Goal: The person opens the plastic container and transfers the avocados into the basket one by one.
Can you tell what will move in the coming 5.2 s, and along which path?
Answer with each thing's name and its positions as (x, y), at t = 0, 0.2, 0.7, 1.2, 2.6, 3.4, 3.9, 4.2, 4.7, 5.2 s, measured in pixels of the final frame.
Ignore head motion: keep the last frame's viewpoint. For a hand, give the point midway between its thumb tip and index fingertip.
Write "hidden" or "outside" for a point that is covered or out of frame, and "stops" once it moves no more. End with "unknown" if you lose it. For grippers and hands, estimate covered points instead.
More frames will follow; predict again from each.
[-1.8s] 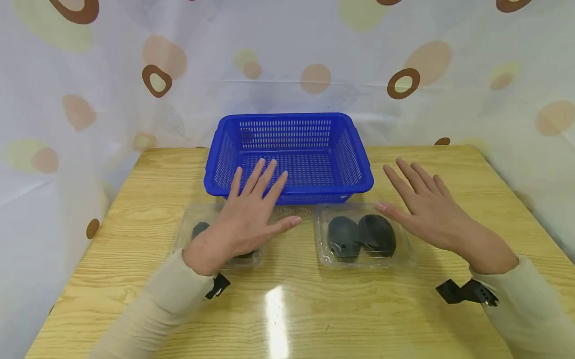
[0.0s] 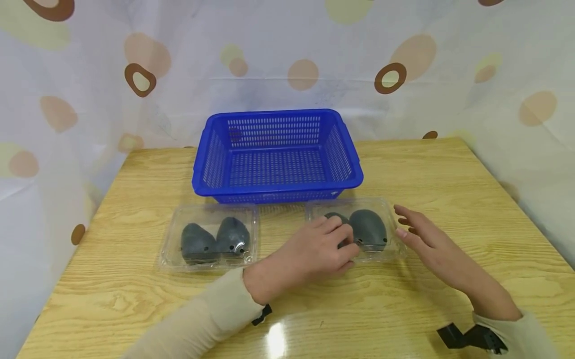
left hand: (358, 249) (361, 251) (370, 246) (374, 249) (392, 244) (390, 244) (391, 242) (391, 242) (392, 243) (394, 239)
right hand: (397, 215) (396, 219) (398, 218) (399, 219) (403, 228) (404, 241) stops

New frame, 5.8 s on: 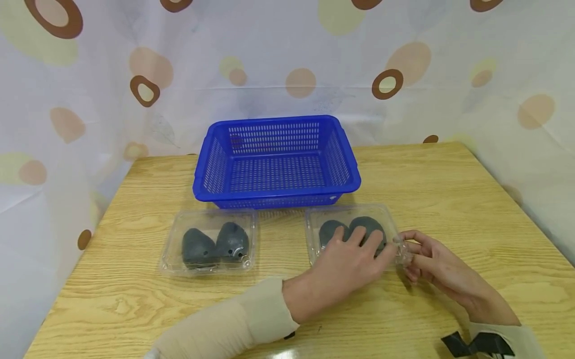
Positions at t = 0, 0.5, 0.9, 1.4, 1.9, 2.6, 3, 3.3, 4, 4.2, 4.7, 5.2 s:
left hand: (386, 243) (364, 246) (367, 243) (368, 236) (358, 225) (344, 202) (334, 193) (326, 187) (318, 202) (321, 211) (336, 235) (338, 248)
right hand: (400, 244) (401, 245) (401, 246) (401, 246) (403, 250) (400, 248) (401, 250) (401, 252) (404, 257) stops

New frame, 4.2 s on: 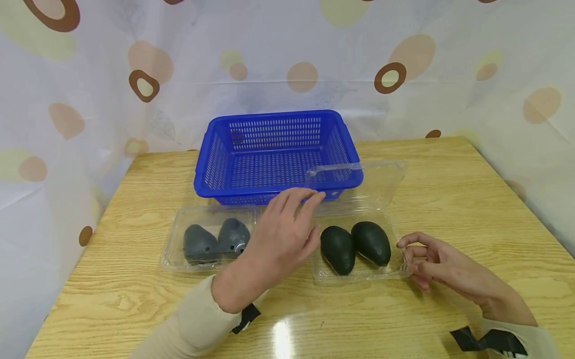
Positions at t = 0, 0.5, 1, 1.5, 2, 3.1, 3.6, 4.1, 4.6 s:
left hand: (323, 207) (338, 232) (341, 245) stops
right hand: (405, 253) (406, 256) (407, 255) (407, 244) (411, 228) (372, 236) (364, 237) (365, 237) (376, 231)

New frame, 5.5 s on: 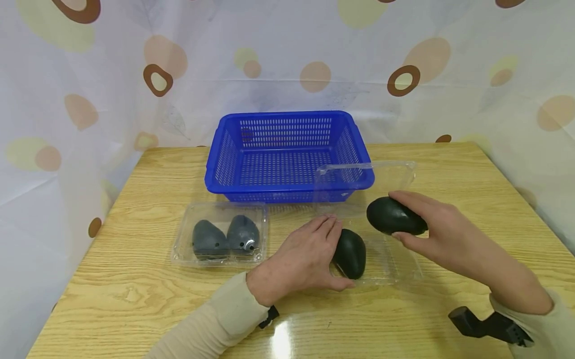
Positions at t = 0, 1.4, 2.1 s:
dark green avocado: (395, 217) (347, 165) hidden
right hand: (393, 214) (348, 163) unknown

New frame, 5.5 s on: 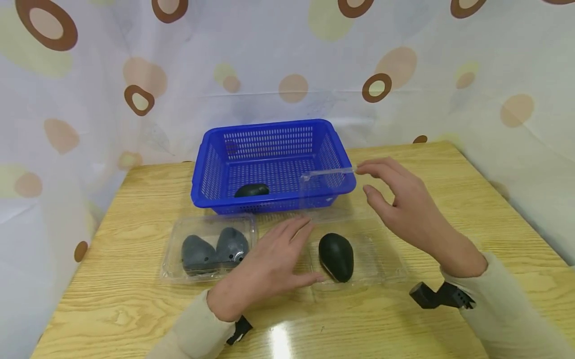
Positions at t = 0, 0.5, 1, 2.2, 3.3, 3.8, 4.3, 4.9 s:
dark green avocado: (336, 256) (336, 256) (336, 256) (341, 256) (334, 241) (312, 227) (272, 203) (263, 181)
left hand: (325, 245) (329, 240) (337, 240) (343, 253) (335, 238) (314, 224) (277, 204) (268, 183)
right hand: (364, 181) (379, 216) (366, 237) stops

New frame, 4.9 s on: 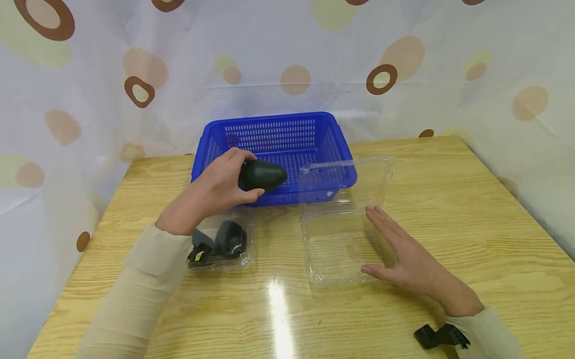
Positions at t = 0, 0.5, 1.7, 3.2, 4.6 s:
dark green avocado: (262, 176) (277, 166) (288, 179) (285, 183) (285, 183)
left hand: (267, 177) (283, 167) (293, 183) (292, 164) (333, 251)

